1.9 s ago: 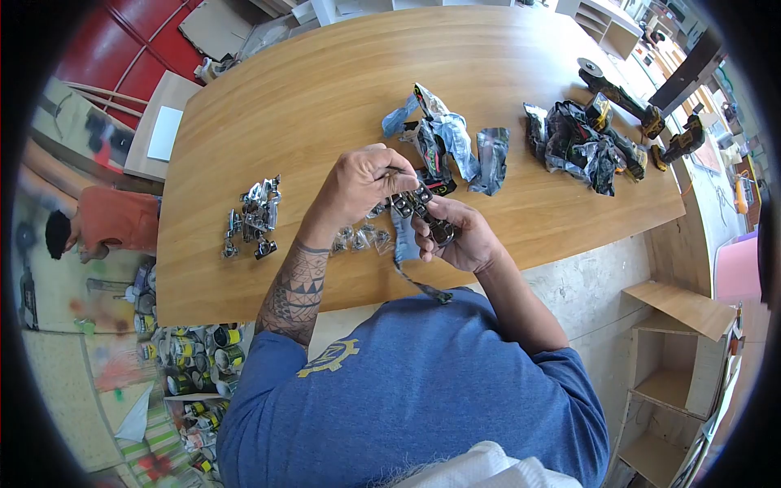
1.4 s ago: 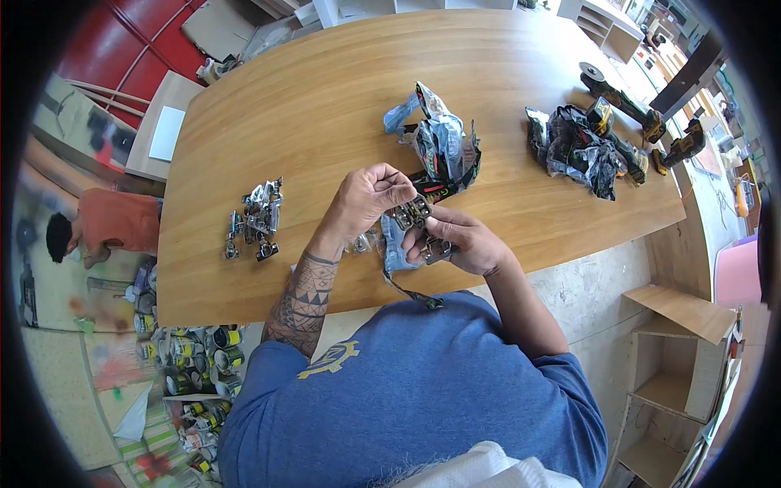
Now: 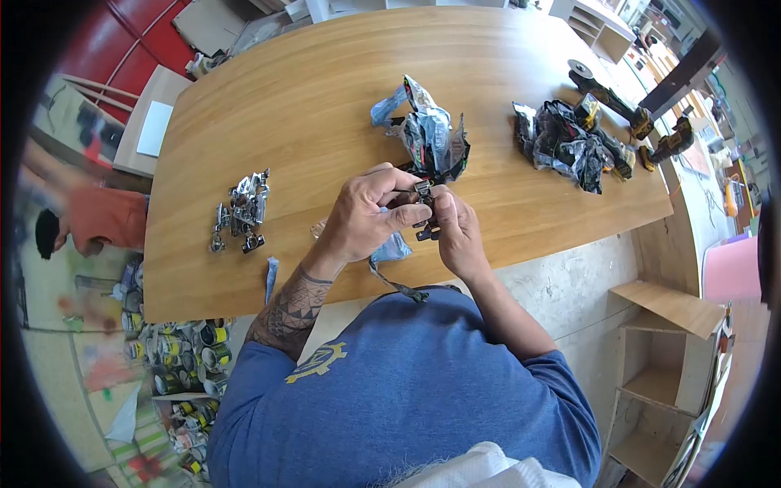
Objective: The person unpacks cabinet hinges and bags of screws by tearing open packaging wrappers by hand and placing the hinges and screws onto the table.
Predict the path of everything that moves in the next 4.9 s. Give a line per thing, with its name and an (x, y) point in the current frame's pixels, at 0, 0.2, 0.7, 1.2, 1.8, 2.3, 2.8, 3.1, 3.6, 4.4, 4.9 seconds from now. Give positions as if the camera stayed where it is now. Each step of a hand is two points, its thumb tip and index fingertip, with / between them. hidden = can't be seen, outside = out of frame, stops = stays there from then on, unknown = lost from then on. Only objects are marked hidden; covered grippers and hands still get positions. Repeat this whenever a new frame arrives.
metal cabinet hinge: (422, 207) (419, 209) (409, 212) (299, 182) (275, 217) (285, 213) stops
torn foil wrapper with dangling strip: (389, 249) (389, 249) (389, 249) (389, 249) (394, 138) (460, 176) (460, 176) (460, 176) (460, 176) (460, 176) hidden
bunch of empty black and silver wrappers: (433, 143) (433, 143) (433, 143) (433, 143) (415, 162) (482, 174) (500, 171) stops
narrow torn silver and blue wrapper piece: (402, 94) (402, 94) (402, 94) (402, 94) (402, 94) (402, 94) (402, 94) (402, 94) (424, 94) (464, 153) hidden
black and silver hinge packet: hidden hidden hidden hidden hidden hidden hidden hidden (582, 137) (577, 159) (386, 179)
left hand: (430, 214)/(422, 191) (428, 216)/(418, 197) (418, 214)/(402, 202) (263, 167)/(271, 166) (263, 196)/(261, 208) (281, 196)/(273, 198) (360, 194)/(355, 182) (423, 109)/(405, 83) (429, 103)/(432, 84) (488, 182)/(497, 156) (372, 179)/(361, 175)
right hand: (441, 193)/(413, 203) (438, 195)/(413, 206) (423, 198)/(399, 200) (377, 222)/(392, 177) (425, 161)/(426, 137) (479, 173)/(479, 164) (505, 184)/(514, 162) (573, 155)/(596, 141) (578, 146)/(580, 127) (599, 141)/(591, 130) (392, 151)/(388, 150)

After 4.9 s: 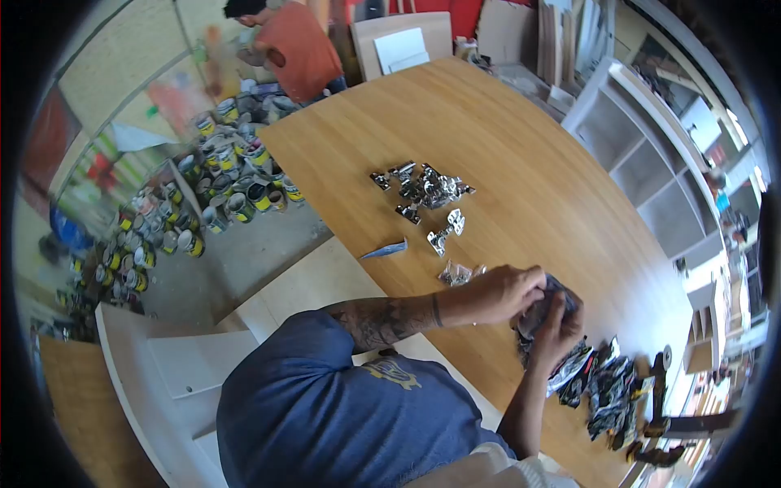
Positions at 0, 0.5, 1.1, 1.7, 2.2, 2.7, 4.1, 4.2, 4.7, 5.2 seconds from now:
black and silver hinge packet: (543, 305) (526, 293) (550, 293) (553, 287) (539, 294) (547, 302) (546, 299) (548, 299) (578, 331) (548, 326)
left hand: (540, 297)/(538, 287) (520, 278)/(518, 269) (543, 293)/(537, 281) (548, 288)/(542, 277) (547, 281)/(545, 271) (561, 285)/(557, 279) (562, 289)/(558, 282) (561, 283)/(555, 277) (547, 242)/(540, 250) (570, 310)/(560, 308)
right hand: (562, 296)/(559, 292) (541, 283)/(541, 281) (557, 293)/(558, 289) (562, 288)/(560, 289) (558, 285)/(556, 286) (575, 295)/(574, 301) (564, 299)/(569, 297) (562, 302)/(567, 297) (610, 330)/(609, 330) (574, 321)/(573, 323)

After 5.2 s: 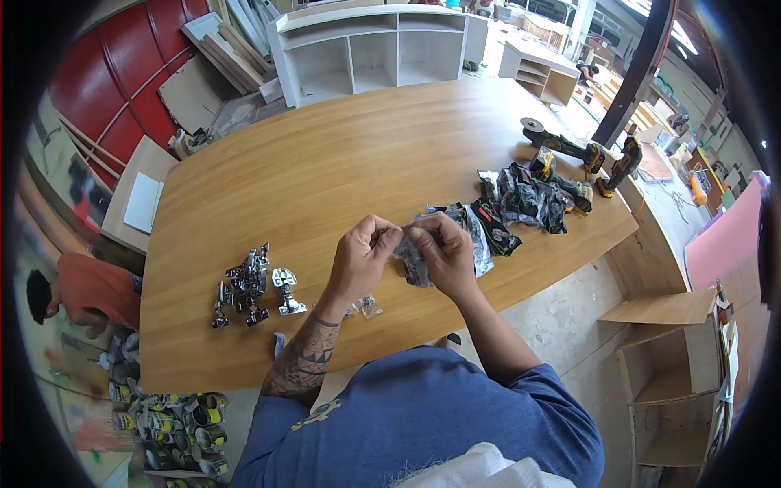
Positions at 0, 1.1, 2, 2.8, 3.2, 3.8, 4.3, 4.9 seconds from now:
black and silver hinge packet: (412, 250) (416, 240) (381, 261) (448, 233) (445, 243) stops
metal cabinet hinge: hidden (415, 247) (353, 260) (218, 279) (225, 293) hidden hidden hidden
black and silver hinge packet: hidden hidden hidden hidden (531, 207) (508, 183) (431, 271) (423, 261)
left hand: (400, 230)/(395, 236) (380, 236)/(362, 223) (343, 263)/(339, 258) (211, 281)/(215, 283) (222, 292)/(223, 294) (314, 251)/(305, 236) (417, 260)/(413, 257) (400, 243)/(399, 234)
right hand: (413, 231)/(415, 230) (426, 202)/(418, 207) (375, 248)/(378, 256) (461, 219)/(476, 207) (523, 207)/(537, 212) (526, 180)/(532, 180) (434, 255)/(437, 244) (430, 233)/(427, 233)

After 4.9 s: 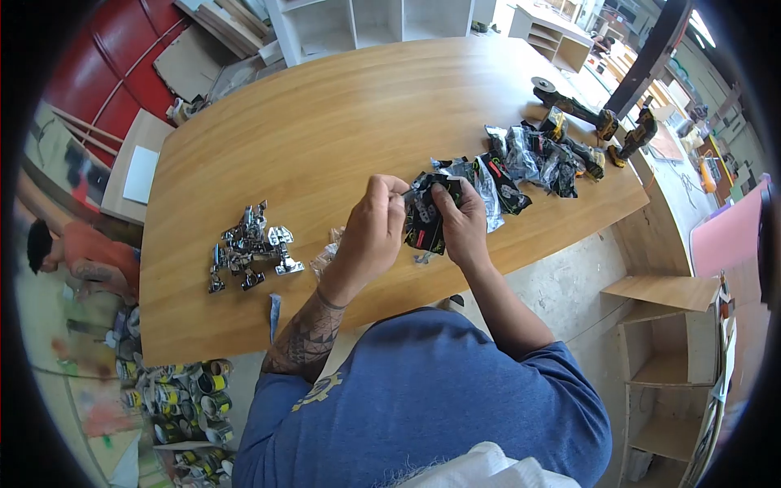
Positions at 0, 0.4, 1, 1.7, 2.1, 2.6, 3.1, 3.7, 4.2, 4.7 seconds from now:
black and silver hinge packet: (426, 216) (431, 211) (442, 204) (442, 222) (473, 204) (430, 207) (409, 216) (390, 227) (383, 238) (385, 213)
metal cabinet hinge: hidden hidden hidden hidden hidden (434, 202) (357, 190) (301, 205) (264, 224) (270, 231)
small clear bag of screws: hidden hidden hidden hidden hidden hidden (402, 223) hidden hidden (376, 242)
left hand: (400, 196)/(400, 186) (419, 203)/(409, 203) (378, 171)/(372, 175) (437, 194)/(427, 198) (464, 269)/(456, 266) (406, 193)/(400, 179) (341, 183)/(344, 191) (285, 200)/(289, 206) (247, 221)/(252, 224) (256, 225)/(261, 229)
right hand: (433, 186)/(430, 187) (434, 194)/(443, 192) (450, 219)/(448, 207) (449, 187)/(448, 187) (495, 145)/(489, 147) (456, 148)/(453, 153) (434, 160)/(424, 161) (378, 240)/(392, 184) (395, 244)/(388, 194) (399, 208)/(387, 194)

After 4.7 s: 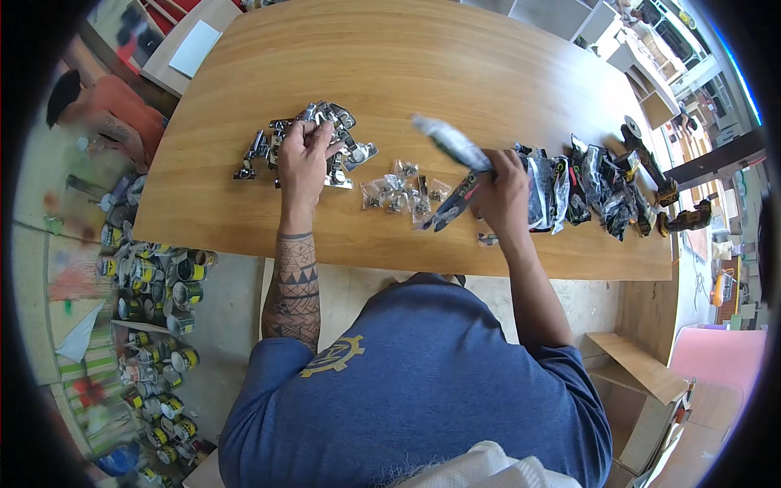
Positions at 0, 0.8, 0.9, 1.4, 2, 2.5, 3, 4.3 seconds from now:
black and silver hinge packet: (464, 168) (585, 229) (594, 221) (610, 181) (604, 176) stops
metal cabinet hinge: (342, 134) (291, 131) (291, 143) (291, 143) hidden hidden hidden hidden
small dark metal hinge cover: (422, 185) (422, 185) (422, 185) (419, 177) (395, 235) (424, 249) (454, 264) (454, 264)
black and silver hinge packet: hidden hidden hidden hidden (615, 199) (615, 203) (617, 203) (593, 182)
left hand: (327, 123)/(329, 129) (302, 111)/(294, 108) (365, 131)/(357, 120) (426, 188)/(422, 175) (412, 239)/(404, 234) (486, 243)/(466, 230) (598, 211)/(594, 206) (591, 184)/(593, 159)
right hand: (485, 170)/(480, 152) (623, 217)/(602, 216) (630, 221)/(614, 219) (603, 194)/(623, 192) (618, 190)/(634, 198) (630, 186)/(629, 187) (648, 216)/(642, 221) (603, 190)/(608, 189)

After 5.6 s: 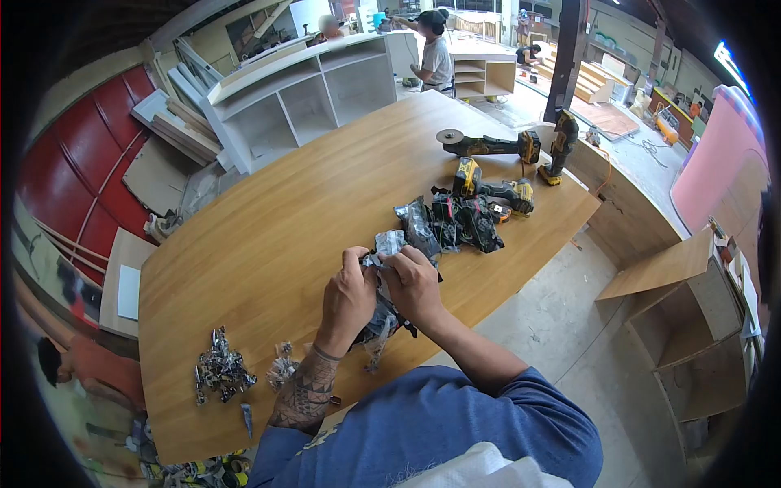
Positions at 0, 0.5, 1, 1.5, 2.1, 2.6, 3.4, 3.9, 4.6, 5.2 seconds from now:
black and silver hinge packet: (375, 266) (371, 270) (427, 252) (419, 243) (391, 269) (373, 280) (377, 286) (363, 264) (340, 254) (340, 254)
metal cabinet hinge: hidden hidden hidden hidden hidden hidden hidden (334, 266) (358, 281) (340, 306)
left hand: (371, 266)/(363, 252) (360, 252)/(353, 242) (352, 269)/(352, 270) (390, 275)/(384, 278) (384, 272)/(385, 285) (351, 255)/(362, 268) (368, 270)/(365, 271) (322, 270)/(322, 268) (341, 287)/(338, 276) (316, 283)/(328, 291)
right hand: (384, 269)/(383, 259) (381, 280)/(380, 273) (442, 228)/(438, 232) (427, 225)/(425, 229) (392, 240)/(387, 246) (376, 276)/(375, 277) (388, 261)/(379, 270) (382, 263)/(374, 267) (372, 279)/(366, 282) (352, 288)/(356, 305)

